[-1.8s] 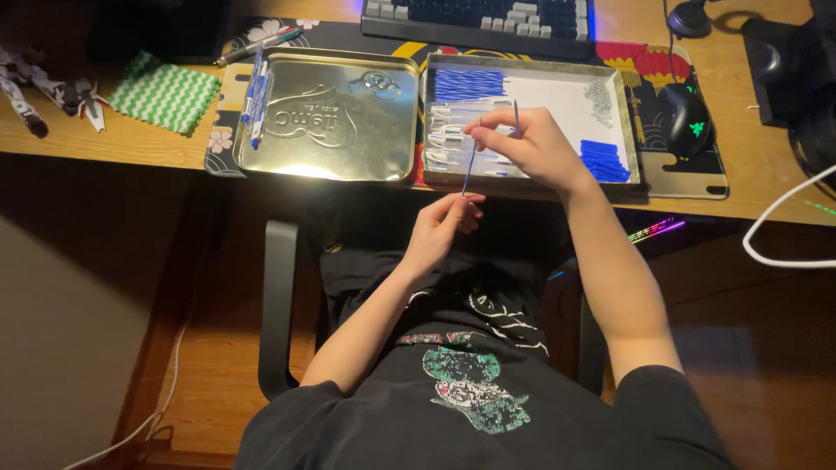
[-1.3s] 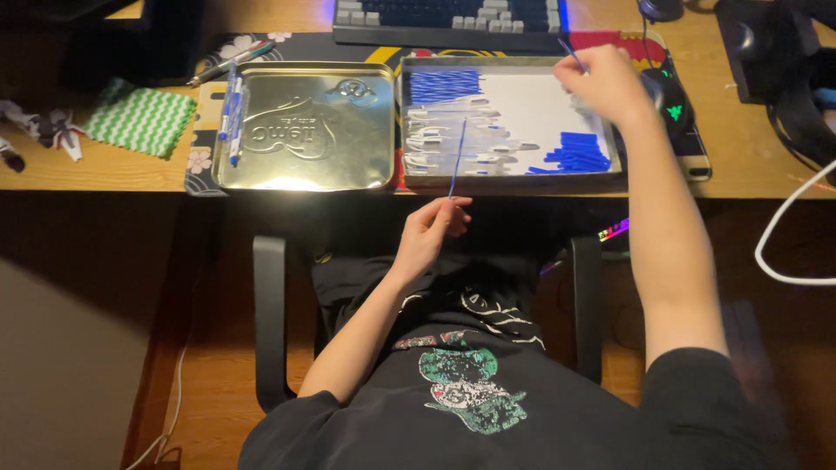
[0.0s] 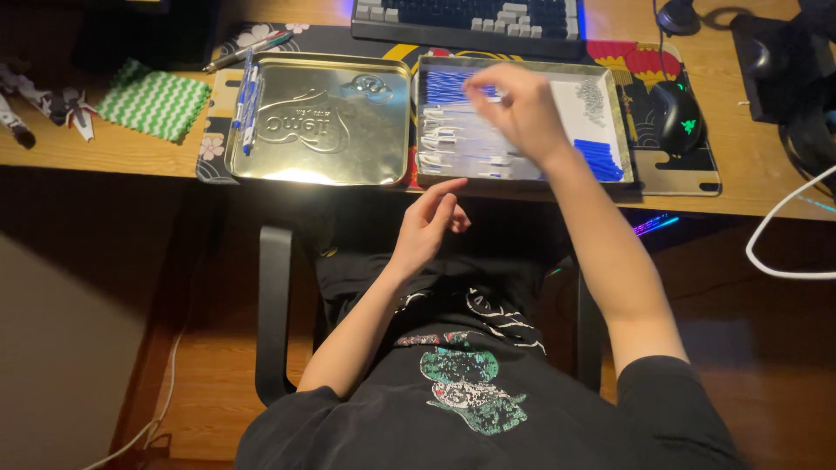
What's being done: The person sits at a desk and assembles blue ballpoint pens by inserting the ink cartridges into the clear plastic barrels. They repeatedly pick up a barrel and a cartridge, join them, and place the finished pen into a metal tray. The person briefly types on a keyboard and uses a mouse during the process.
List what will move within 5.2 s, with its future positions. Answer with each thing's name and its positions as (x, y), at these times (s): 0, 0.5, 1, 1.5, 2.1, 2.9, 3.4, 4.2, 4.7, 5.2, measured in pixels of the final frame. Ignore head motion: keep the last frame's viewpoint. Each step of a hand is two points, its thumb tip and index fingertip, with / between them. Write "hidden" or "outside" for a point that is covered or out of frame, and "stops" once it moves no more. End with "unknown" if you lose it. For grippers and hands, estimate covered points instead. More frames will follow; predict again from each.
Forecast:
blue ink cartridge: (496, 99) (521, 52) (510, 59) (479, 89) (479, 91) (603, 181) (591, 193) (518, 240) (502, 240) (518, 216)
clear pen barrel: (251, 115) (251, 115) (251, 115) (251, 115) (251, 115) (249, 96) (270, 93) (457, 212) (456, 201) (467, 219)
left hand: (454, 197)/(466, 181) (443, 191)/(460, 190) (451, 197)/(465, 193) (453, 199)/(468, 195) (432, 184)/(445, 175) (256, 124)/(253, 126) (275, 134)/(272, 112) (458, 199)/(461, 195) (453, 195)/(450, 177) (470, 215)/(470, 206)
right hand: (467, 91)/(464, 88) (514, 70)/(509, 77) (509, 79)/(506, 87) (473, 100)/(478, 106) (471, 98)/(480, 112) (571, 177)/(556, 180) (570, 188)/(549, 184) (487, 220)/(468, 216) (471, 221)/(463, 206) (493, 210)/(477, 210)

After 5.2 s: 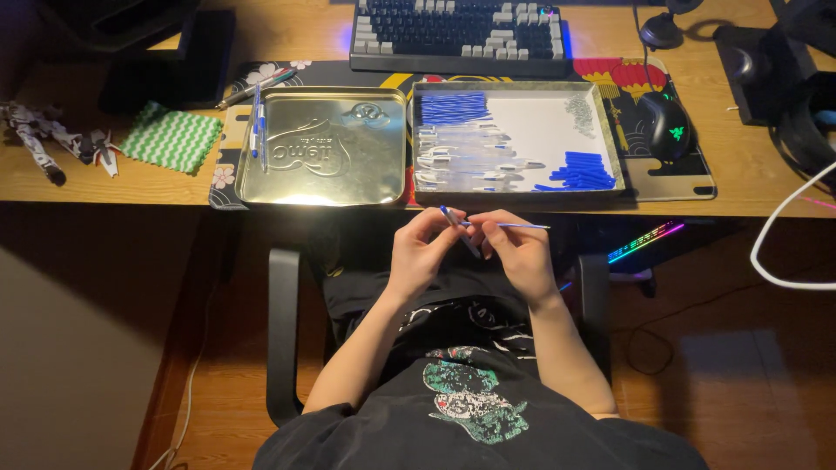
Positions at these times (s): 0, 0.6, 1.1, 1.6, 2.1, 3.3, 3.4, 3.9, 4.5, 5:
blue ink cartridge: (509, 226) (496, 212) (511, 222) (613, 194) (605, 183) (607, 175) (593, 186) (528, 235) (567, 176) (612, 107)
clear pen barrel: (460, 231) (466, 229) (481, 235) (480, 229) (481, 231) (477, 225) (474, 225) (486, 225) (536, 172) (563, 119)
blue pen plunger: (443, 209) (478, 221) (493, 228) (577, 199) (581, 181) hidden hidden hidden hidden hidden
left hand: (464, 227)/(463, 218) (477, 234)/(471, 223) (486, 241)/(488, 234) (482, 239)/(486, 230) (482, 241)/(487, 231) (477, 238)/(480, 225) (477, 237)/(481, 211) (456, 216)/(460, 196) (483, 237)/(491, 233) (481, 237)/(489, 234)
right hand: (485, 222)/(470, 222) (468, 224)/(465, 212) (498, 221)/(494, 217) (576, 184)/(575, 174) (587, 182)/(583, 178) (582, 177)/(581, 174) (561, 197)/(555, 197) (509, 245)/(502, 219) (537, 180)/(528, 166) (569, 118)/(561, 109)

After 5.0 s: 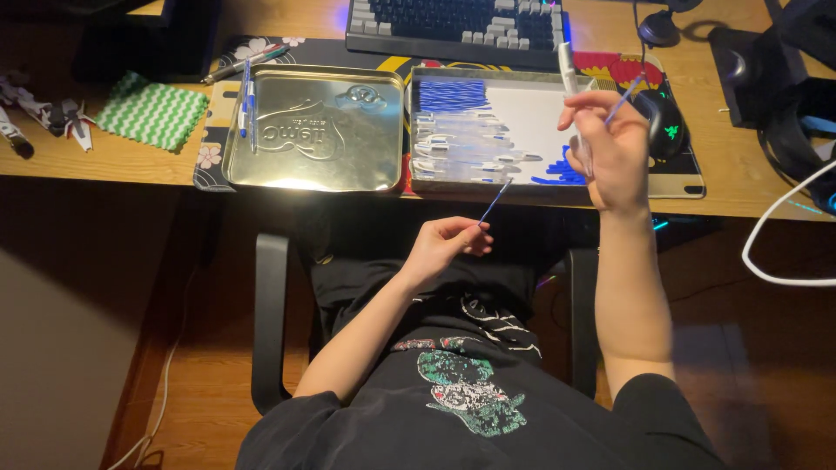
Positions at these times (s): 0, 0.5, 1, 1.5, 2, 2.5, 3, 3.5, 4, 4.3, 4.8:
blue ink cartridge: (623, 99) (503, 127) (500, 134) (554, 89) (585, 88) (589, 86) (598, 72) (449, 179) (461, 77) (501, 60) (491, 83)
clear pen barrel: (576, 108) (482, 140) hidden hidden hidden hidden hidden hidden hidden hidden hidden
blue ink cartridge: (494, 204) (500, 207) (461, 174) (468, 179) (473, 179) (463, 169) (462, 168) (436, 190) (439, 81) hidden hidden
left hand: (479, 228)/(487, 225) (485, 231)/(492, 228) (455, 207)/(464, 203) (461, 209)/(469, 206) (463, 209)/(472, 209) (458, 206)/(470, 207) (456, 205)/(469, 207) (443, 197)/(452, 201) (434, 192)/(455, 196) (437, 194)/(457, 201) (440, 195)/(459, 204)
right hand: (578, 109)/(570, 99) (490, 147)/(491, 137) (483, 152)/(466, 144) (523, 111)/(521, 109) (595, 104)/(599, 121) (597, 103)/(594, 115) (602, 81)/(600, 91) (440, 184)/(428, 175) (458, 83)/(456, 72) (512, 71)/(514, 93) (502, 93)/(511, 110)

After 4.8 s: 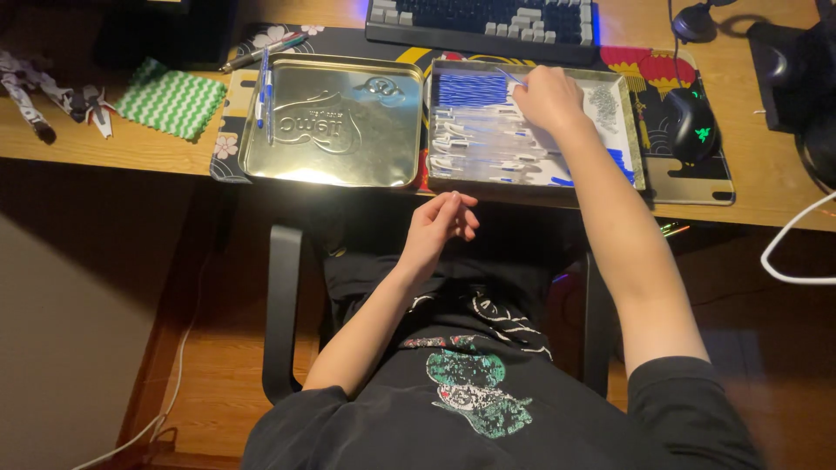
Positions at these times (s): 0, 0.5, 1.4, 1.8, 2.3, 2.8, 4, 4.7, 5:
blue ink cartridge: (513, 78) (571, 157) hidden hidden hidden (741, 401) (554, 212) (549, 210) (540, 215)
clear pen barrel: (268, 98) (268, 98) (268, 98) (268, 98) (274, 86) (287, 91) (485, 205) (487, 224) (496, 231)
blue pen plunger: hidden hidden hidden hidden hidden hidden (495, 181) (498, 209) (510, 210)
left hand: (457, 195)/(476, 205) (456, 199)/(474, 202) (444, 182)/(462, 187) (320, 127)/(315, 117) (310, 128)/(291, 121) (285, 123)/(274, 102) (491, 217)/(497, 203) (502, 249)/(495, 232) (505, 264)/(504, 240)
right hand: (525, 89)/(534, 108) (504, 98)/(490, 126) outside/(688, 454) outside/(677, 442) outside/(676, 440) (678, 385)/(648, 379) (544, 199)/(514, 195) (535, 200)/(509, 238) (528, 204)/(511, 241)

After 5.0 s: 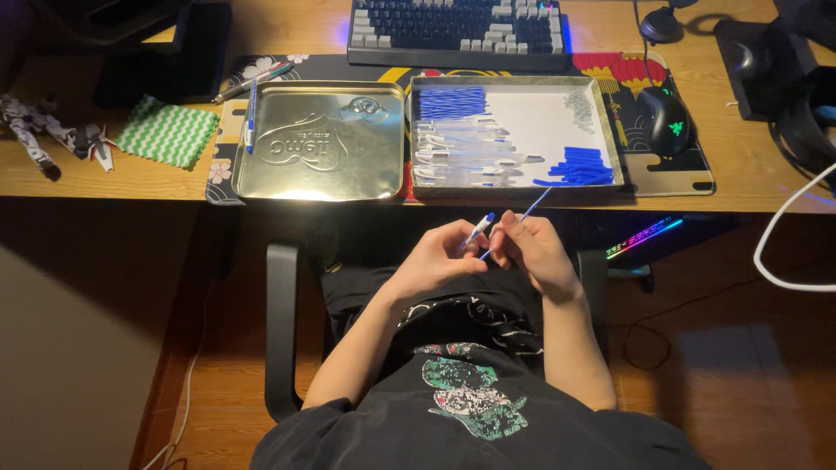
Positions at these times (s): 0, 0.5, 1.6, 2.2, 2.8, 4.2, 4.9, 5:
blue ink cartridge: (520, 219) (509, 223) (511, 240) (499, 246) (519, 231) (591, 183) (513, 246) (517, 243)
clear pen barrel: (473, 236) (469, 239) (463, 225) (458, 221) (460, 225) (486, 233) (481, 228) (477, 224)
blue pen plunger: (490, 217) (485, 222) (438, 185) (436, 185) (450, 192) (575, 181) hidden hidden
left hand: (489, 269)/(487, 246) (486, 273)/(483, 250) (467, 219)/(461, 205) (453, 209)/(453, 199) (463, 217)/(463, 209) (483, 238)/(486, 233) (476, 228)/(473, 206) (471, 222)/(467, 204)
right hand: (507, 210)/(494, 247) (496, 216)/(488, 254) (475, 222)/(465, 218) (467, 222)/(458, 216) (489, 218)/(467, 215) (584, 187)/(578, 178) (499, 245)/(491, 240) (498, 243)/(490, 234)

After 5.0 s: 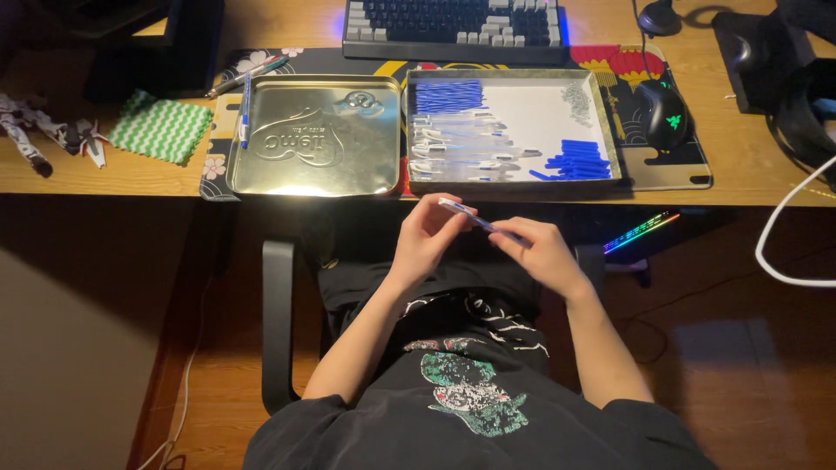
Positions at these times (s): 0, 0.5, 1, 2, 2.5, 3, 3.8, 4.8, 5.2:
blue ink cartridge: (513, 238) (586, 197) (591, 178) (551, 128) (522, 114) (495, 110) (485, 117) (586, 65) hidden
clear pen barrel: (473, 218) (520, 211) (529, 173) (514, 122) (491, 104) (465, 121) hidden hidden hidden
blue ink cartridge: hidden hidden (494, 222) (430, 156) (424, 156) (425, 156) (441, 160) (465, 172) (472, 192)
left hand: (467, 217)/(463, 198) (484, 234)/(495, 227) (488, 237)/(502, 237) (435, 198)/(454, 197) (430, 197)/(448, 195) (431, 196)/(449, 195) (441, 201)/(454, 199) (456, 210)/(469, 210) (464, 218)/(478, 217)
right hand: (494, 237)/(486, 229) (536, 198)/(534, 193) (534, 161)/(527, 154) (515, 147)/(525, 113) (501, 116)/(497, 108) (476, 129)/(481, 110) (454, 129)/(446, 116) (580, 80)/(582, 82) (531, 112)/(514, 117)

